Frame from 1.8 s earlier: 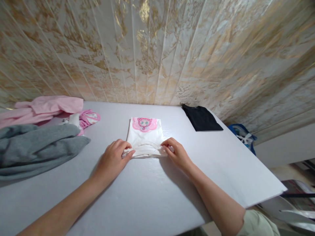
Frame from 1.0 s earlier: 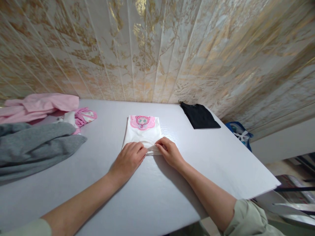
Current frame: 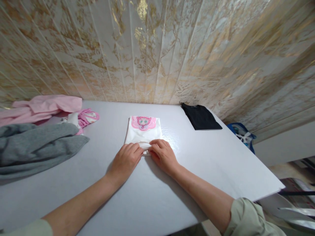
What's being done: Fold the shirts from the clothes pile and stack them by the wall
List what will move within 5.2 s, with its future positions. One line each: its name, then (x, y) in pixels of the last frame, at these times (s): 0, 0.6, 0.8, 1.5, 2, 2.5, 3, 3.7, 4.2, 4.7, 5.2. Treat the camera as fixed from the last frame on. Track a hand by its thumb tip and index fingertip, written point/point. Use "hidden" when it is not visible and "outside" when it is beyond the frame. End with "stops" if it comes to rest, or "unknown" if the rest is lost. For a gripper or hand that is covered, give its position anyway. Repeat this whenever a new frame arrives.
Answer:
left hand: (141, 153)/(141, 155) (139, 152)/(141, 151) (138, 152)/(141, 153) (145, 157)/(146, 159) (122, 139)/(124, 139) (125, 148)/(123, 151) (144, 156)/(144, 153) (163, 155)/(163, 158) (162, 160)/(163, 161) (162, 161)/(163, 162) (155, 160)/(160, 164)
right hand: (151, 151)/(149, 152) (155, 154)/(151, 151) (156, 152)/(152, 153) (155, 151)/(154, 154) (162, 145)/(158, 145) (164, 143)/(162, 142) (166, 149)/(164, 150) (172, 155)/(166, 158) (169, 148)/(167, 149) (165, 145)/(165, 147) (169, 143)/(167, 141)

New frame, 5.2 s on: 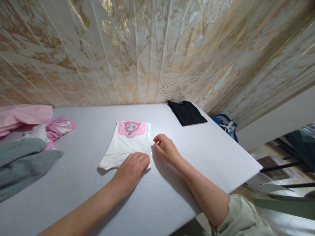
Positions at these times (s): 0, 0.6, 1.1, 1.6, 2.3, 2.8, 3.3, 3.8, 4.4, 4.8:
white T-shirt with pink cartoon print: (130, 143) (115, 147) (113, 148) (113, 148) (113, 148) (114, 148) (114, 149) (115, 151) (114, 152) (112, 152)
left hand: (142, 165)/(148, 168) (125, 163)/(126, 161) (123, 163)/(125, 164) (126, 163)/(126, 163) (124, 163)/(124, 165) (125, 161)/(126, 163) (125, 161)/(126, 165) (126, 166)/(128, 169) (122, 168)/(127, 170) (134, 164)/(135, 149)
right hand: (156, 144)/(154, 143) (150, 151)/(142, 149) (147, 151)/(142, 150) (143, 155)/(139, 155) (141, 153)/(140, 157) (142, 154)/(138, 156) (143, 156)/(140, 158) (143, 160)/(140, 163) (141, 155)/(136, 146) (134, 168)/(128, 162)

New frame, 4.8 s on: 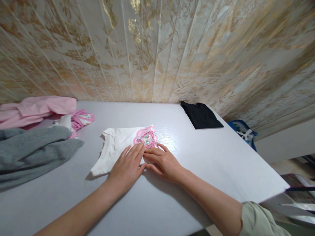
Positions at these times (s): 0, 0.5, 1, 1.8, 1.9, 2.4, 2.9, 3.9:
white T-shirt with pink cartoon print: (127, 147) (127, 148) (127, 147) (135, 142) (135, 142) (138, 138) stops
left hand: (145, 161)/(148, 147) (148, 171)/(149, 155) (136, 164)/(137, 159) (142, 163)/(145, 149) (145, 167)/(146, 150) (121, 158)/(134, 143) (146, 175)/(150, 156) (156, 172)/(158, 155)
right hand: (147, 166)/(141, 159) (157, 150)/(155, 154) (159, 150)/(154, 147) (151, 160)/(145, 157) (152, 159)/(145, 153) (158, 152)/(154, 154) (161, 150)/(156, 150) (161, 148)/(155, 146)

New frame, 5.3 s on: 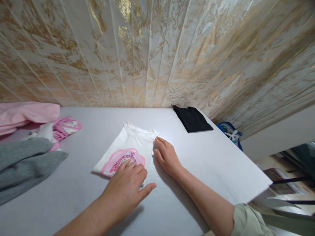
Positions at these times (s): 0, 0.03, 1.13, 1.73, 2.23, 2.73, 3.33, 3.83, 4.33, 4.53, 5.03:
white T-shirt with pink cartoon print: (130, 151) (130, 152) (124, 147) (124, 147) (125, 148) (125, 149) (124, 151) (123, 154) (123, 155) (126, 155) (136, 159)
left hand: (154, 184)/(145, 183) (154, 184)/(145, 183) (134, 163)/(136, 164) (135, 159)/(136, 162) (135, 161)/(136, 162) (135, 162)/(137, 163) (141, 165)/(143, 163) (139, 162)/(136, 147) (137, 160)/(135, 146) (124, 148)/(120, 138) (121, 145)/(123, 151)
right hand: (155, 151)/(152, 140) (155, 152)/(152, 141) (157, 140)/(158, 141) (157, 140)/(158, 142) (151, 152)/(146, 152) (151, 153)/(148, 153) (150, 148)/(149, 150) (144, 152)/(139, 141) (142, 153)/(140, 141) (142, 153)/(140, 141) (158, 140)/(158, 130)

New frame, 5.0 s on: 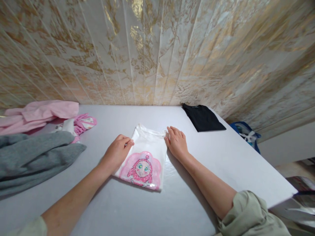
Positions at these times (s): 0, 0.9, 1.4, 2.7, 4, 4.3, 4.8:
left hand: (132, 141)/(133, 146) (133, 145)/(137, 136) (149, 157)/(151, 155) (149, 161)/(153, 156) (141, 164)/(147, 166) (140, 162)/(148, 163) (146, 167)/(155, 166)
right hand: (167, 137)/(167, 128) (148, 156)/(148, 139) (155, 149)/(148, 139) stops

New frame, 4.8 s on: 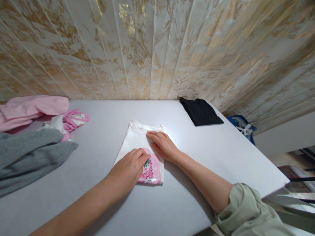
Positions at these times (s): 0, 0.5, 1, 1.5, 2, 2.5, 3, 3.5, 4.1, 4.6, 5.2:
left hand: (142, 164)/(151, 162) (146, 164)/(156, 161) (149, 168)/(157, 166) (149, 165)/(156, 166) (149, 166)/(155, 169) (150, 168)/(157, 170) (128, 172)/(140, 166) (121, 175)/(133, 171) (125, 173)/(137, 167) (131, 181)/(145, 175) (143, 175)/(153, 169)

